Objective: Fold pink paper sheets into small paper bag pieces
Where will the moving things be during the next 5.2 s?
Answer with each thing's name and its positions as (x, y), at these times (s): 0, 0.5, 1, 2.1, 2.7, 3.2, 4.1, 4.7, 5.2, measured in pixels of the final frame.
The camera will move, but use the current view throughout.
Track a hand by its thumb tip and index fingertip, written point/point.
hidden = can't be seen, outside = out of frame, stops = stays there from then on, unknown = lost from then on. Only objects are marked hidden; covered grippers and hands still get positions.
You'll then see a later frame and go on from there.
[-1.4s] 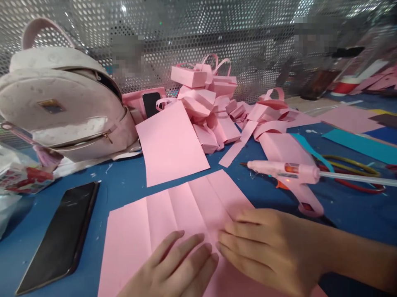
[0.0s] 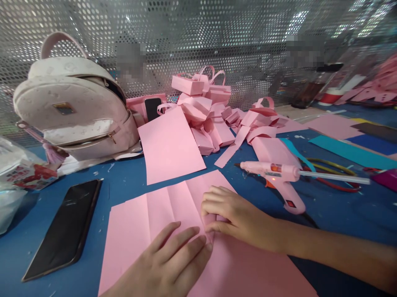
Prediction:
creased pink paper sheet: (177, 220) (177, 220) (177, 220) (178, 222) (180, 217) (181, 219) (182, 218) (180, 225) (176, 232)
left hand: (196, 274)/(213, 247) (199, 277)/(212, 244) (203, 284)/(212, 244) (202, 283)/(213, 245) (200, 268)/(209, 241) outside/(211, 244) unknown
right hand: (200, 228)/(215, 227) (202, 224)/(213, 226) (203, 221)/(212, 224) (201, 216)/(209, 217) (228, 235)/(216, 234) (228, 211)/(229, 216) (224, 245)/(218, 243) (224, 248)/(213, 245) (226, 254)/(214, 247)

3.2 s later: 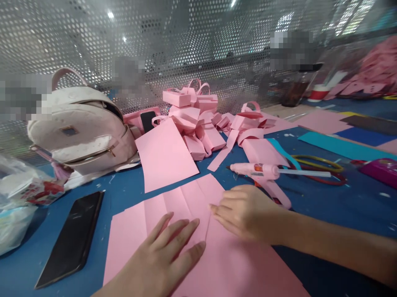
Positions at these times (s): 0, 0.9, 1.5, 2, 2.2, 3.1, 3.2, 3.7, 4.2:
creased pink paper sheet: (174, 222) (174, 221) (172, 227) (169, 233) (170, 235) (183, 232) (183, 232) (184, 226) (183, 226)
right hand: (215, 211)/(218, 216) (211, 242)/(207, 241) (210, 245)/(202, 244) (211, 250)/(203, 245) (215, 260)/(203, 250) (212, 294)/(190, 268) (212, 294)/(189, 268) (211, 292)/(183, 266) (212, 295)/(187, 271)

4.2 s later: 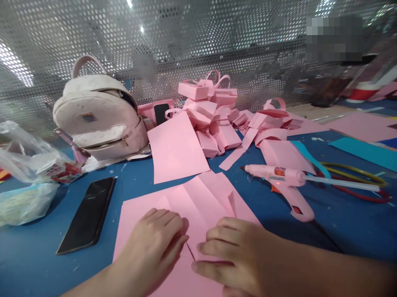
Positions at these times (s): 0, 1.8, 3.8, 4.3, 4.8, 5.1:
creased pink paper sheet: (192, 222) (191, 220) (194, 223) (195, 225) (195, 228) (196, 230)
right hand: (218, 295)/(193, 266) (215, 285)/(194, 262) (216, 275)/(197, 263) (221, 277)/(199, 262) (223, 281)/(199, 266) (232, 288)/(204, 270)

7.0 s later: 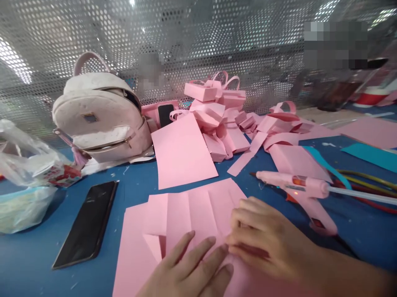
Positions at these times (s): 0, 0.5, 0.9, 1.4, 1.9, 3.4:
creased pink paper sheet: (191, 230) (192, 230) (193, 231) (194, 230) (192, 230) (197, 221)
left hand: (218, 290)/(230, 268) (215, 289)/(230, 268) outside/(229, 269) outside/(227, 271) outside/(220, 270) (166, 242)/(171, 247)

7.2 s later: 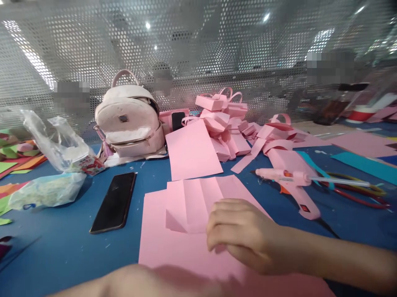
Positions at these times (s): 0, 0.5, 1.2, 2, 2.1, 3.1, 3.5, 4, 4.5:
creased pink paper sheet: (198, 206) (199, 203) (210, 249) (214, 250) (213, 249) (214, 254) (207, 259) (210, 262) (205, 255)
left hand: (201, 290)/(211, 273) (199, 230)/(202, 229) (180, 210)/(200, 220) (190, 225)/(198, 225) (190, 224)/(197, 226) (191, 236)/(209, 227) (204, 219)/(199, 226) (207, 221)/(196, 235) (198, 216)/(195, 229)
right hand: (224, 237)/(213, 253) (226, 202)/(217, 216) (218, 206)/(224, 215) (213, 221)/(200, 218) (216, 225)/(201, 220) (214, 222)/(213, 208) (209, 218)/(217, 221) (213, 219)/(221, 224) (207, 213)/(209, 218)

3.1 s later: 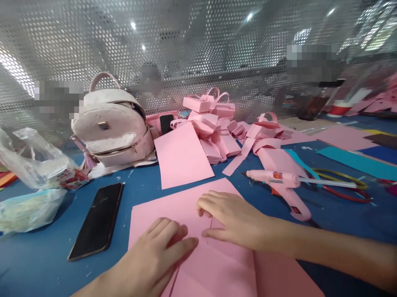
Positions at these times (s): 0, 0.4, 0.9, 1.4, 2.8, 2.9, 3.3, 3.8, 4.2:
creased pink paper sheet: (208, 266) (201, 272) (204, 275) (199, 268) (201, 278) (201, 277) (189, 267) (201, 278) (201, 277)
left hand: (180, 255)/(199, 241) (193, 233)/(189, 241) (195, 237)/(185, 254) (187, 230)/(184, 245) (193, 241)/(178, 251) (195, 240)/(176, 250) (187, 224)/(180, 244) (198, 237)/(190, 262) (191, 237)/(192, 260)
right hand: (205, 234)/(204, 217) (199, 231)/(207, 234) (202, 232)/(211, 239) (196, 226)/(198, 231) (198, 236)/(207, 241) (198, 236)/(207, 242) (198, 222)/(210, 228) (197, 252)/(205, 250) (203, 260)/(212, 249)

